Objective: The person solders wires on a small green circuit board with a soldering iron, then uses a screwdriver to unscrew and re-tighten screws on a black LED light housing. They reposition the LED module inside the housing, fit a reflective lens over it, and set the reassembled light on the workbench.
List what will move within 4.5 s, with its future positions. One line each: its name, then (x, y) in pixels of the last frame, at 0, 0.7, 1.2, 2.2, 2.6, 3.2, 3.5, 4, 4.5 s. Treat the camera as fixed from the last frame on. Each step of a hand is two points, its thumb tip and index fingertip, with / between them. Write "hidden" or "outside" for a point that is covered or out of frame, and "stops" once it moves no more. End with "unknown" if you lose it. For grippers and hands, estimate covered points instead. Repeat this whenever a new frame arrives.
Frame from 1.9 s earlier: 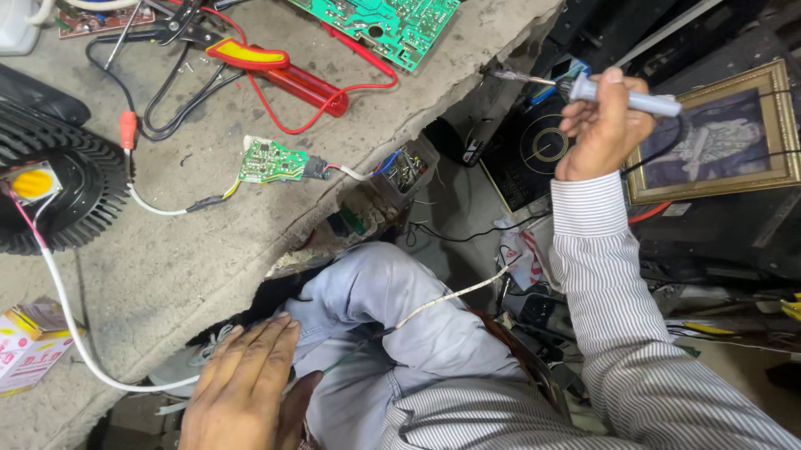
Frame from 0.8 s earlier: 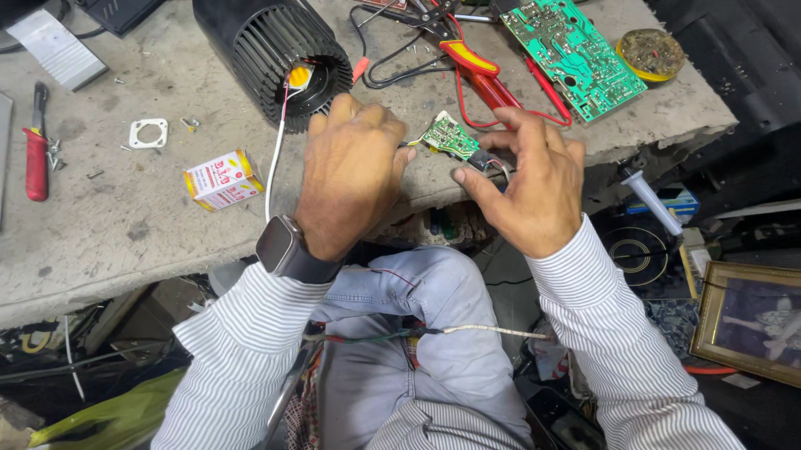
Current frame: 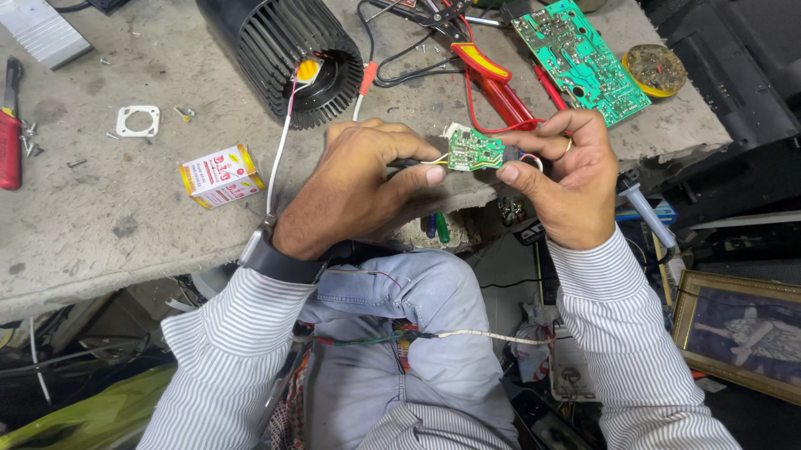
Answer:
soldering iron with grey handle: (642, 206) (642, 206) (642, 206) (649, 197) (721, 265) (542, 226) stops
small green circuit board: (474, 150) (465, 143) (448, 138) (451, 152) (448, 150) (444, 152) stops
short white wire with red connector: (359, 106) (362, 97) (380, 84) (364, 103) (360, 104) (336, 120) (334, 120) stops
left hand: (440, 180)/(437, 162) (435, 157)/(444, 134) (420, 139)/(433, 108) (406, 162)/(462, 134) stops
right hand: (505, 169)/(546, 129) (482, 142)/(510, 99) (505, 173)/(520, 156) (697, 204)/(658, 197) (764, 285)/(735, 281) (556, 240)/(556, 219) (554, 239)/(553, 224) (547, 235)/(562, 219) (548, 228)/(559, 215)

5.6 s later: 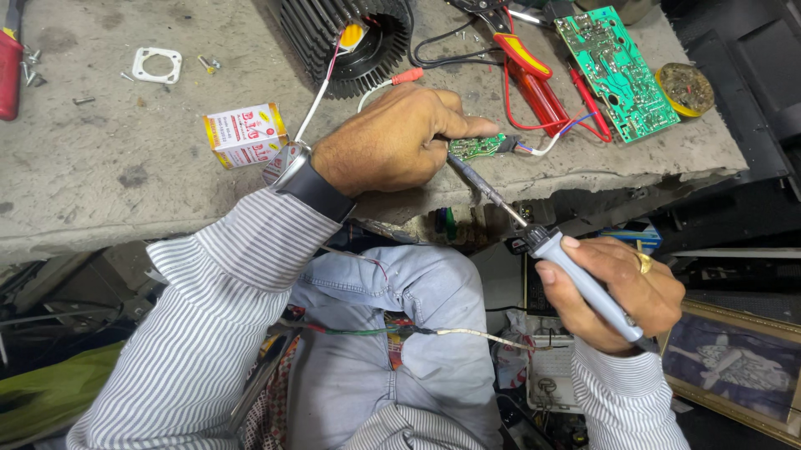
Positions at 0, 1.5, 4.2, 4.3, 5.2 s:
soldering iron with grey handle: (547, 246) (541, 252) hidden hidden (440, 142)
small green circuit board: (477, 146) (478, 148) (462, 125) stops
short white wire with red connector: (368, 95) (371, 94) hidden hidden outside
long white cable: (308, 117) (308, 117) (308, 117) (308, 117) (320, 244)
left hand: (434, 146)/(496, 130) (431, 152)/(498, 128) (136, 34)/(116, 29) (184, 17)/(150, 16) (318, 71)/(307, 72)

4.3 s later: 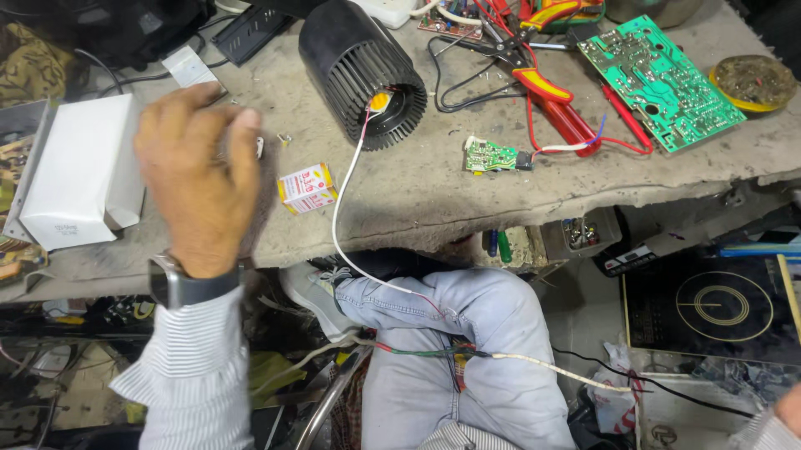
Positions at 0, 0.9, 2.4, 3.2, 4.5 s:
soldering iron with grey handle: hidden (463, 179) (441, 182) (472, 191) (435, 196)
long white cable: (337, 243) (372, 277) stops
left hand: (264, 121)/(244, 125) (360, 135)/(352, 138) (363, 138)/(355, 132) (370, 149)/(359, 149) (366, 149)/(359, 150)
right hand: outside (463, 193)/(486, 172) (436, 203)/(456, 179) (477, 204)/(495, 185) (434, 211)/(446, 193)

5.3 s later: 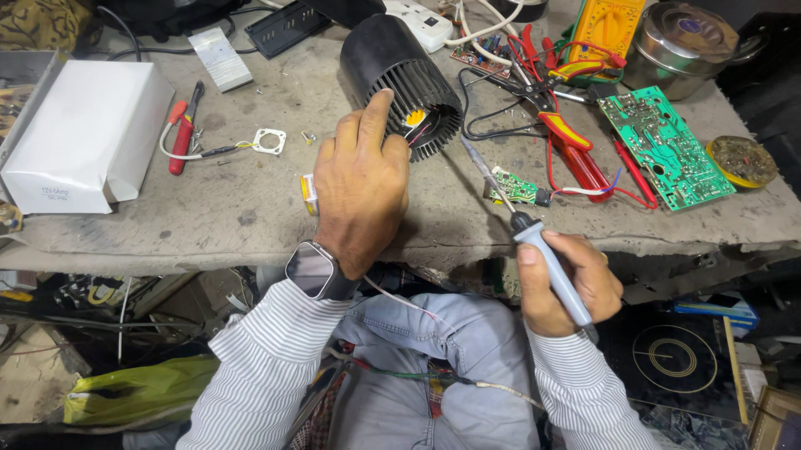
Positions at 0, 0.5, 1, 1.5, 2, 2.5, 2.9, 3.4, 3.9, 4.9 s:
soldering iron with grey handle: (527, 231) (477, 205) (474, 203) (471, 205) (470, 206) (503, 211) (488, 206) (484, 203) (471, 211) (715, 360)
long white cable: (376, 286) (376, 289) (377, 288) (376, 289) (375, 288) (376, 286) (380, 284) (383, 286) (382, 284) (413, 133)
right hand: (529, 245)/(551, 234) (478, 222)/(500, 206) (475, 225)/(498, 206) (470, 228)/(492, 207) (468, 226)/(488, 205) (492, 228)/(517, 203) (480, 222)/(503, 201) (477, 221)/(499, 200) (456, 239)/(486, 215) (768, 397)/(758, 380)

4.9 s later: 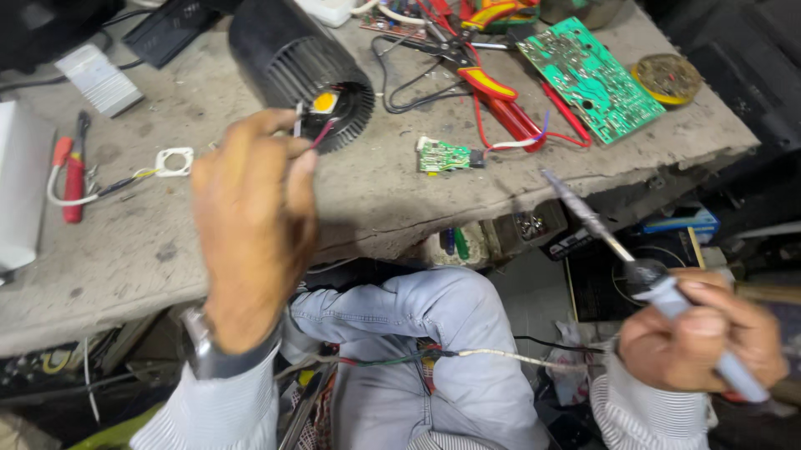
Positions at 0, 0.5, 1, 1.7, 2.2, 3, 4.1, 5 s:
soldering iron with grey handle: (657, 286) (757, 280) (658, 219) stops
long white cable: (299, 122) (352, 259) (396, 371) (347, 269) hidden hidden hidden hidden
white square LED holder plate: (174, 161) (174, 161) (174, 161) (174, 161) (174, 161) (162, 156) (338, 128) (330, 112)
right hand: (713, 309)/(704, 294) outside/(782, 291) (574, 275)/(559, 254) (552, 31)/(548, 11) (487, 203)/(489, 195) (505, 216)/(508, 208) (354, 128)/(348, 110) (349, 111)/(351, 101)

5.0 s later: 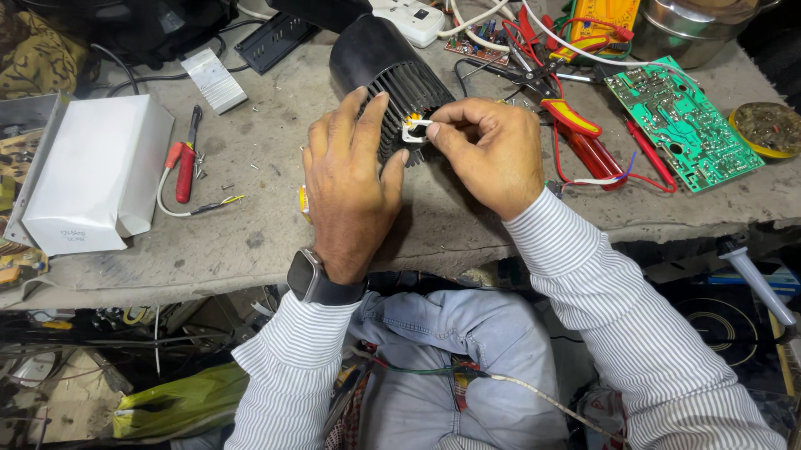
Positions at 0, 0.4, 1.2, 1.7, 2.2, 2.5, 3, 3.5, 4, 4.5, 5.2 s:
white square LED holder plate: (417, 130) (415, 125) (412, 125) (412, 126) (412, 125) (410, 125) (409, 126) (410, 125) (422, 113) hidden hidden
black finned LED light housing: (386, 77) (389, 77) (391, 77) (390, 76) (390, 76) (388, 75) (387, 76) (389, 77) (392, 72) (391, 67) (388, 41)
left hand: (404, 158)/(378, 93) (407, 155)/(373, 72) (402, 135)/(372, 70) (405, 134)/(374, 70) (402, 136)/(372, 70) (400, 137)/(368, 71) (396, 135)/(364, 74) (398, 135)/(368, 75) (393, 129)/(365, 64) (398, 118)/(380, 57) (423, 134)/(407, 96)
right hand: (436, 131)/(438, 121) (434, 124)/(438, 118) (422, 133)/(427, 117) (420, 124)/(434, 125) (421, 118)/(444, 126) (423, 117)/(456, 126) (421, 122)/(454, 132) (426, 120)/(461, 100) (442, 117)/(473, 95) (411, 113)/(411, 73) (330, 144)/(327, 129)

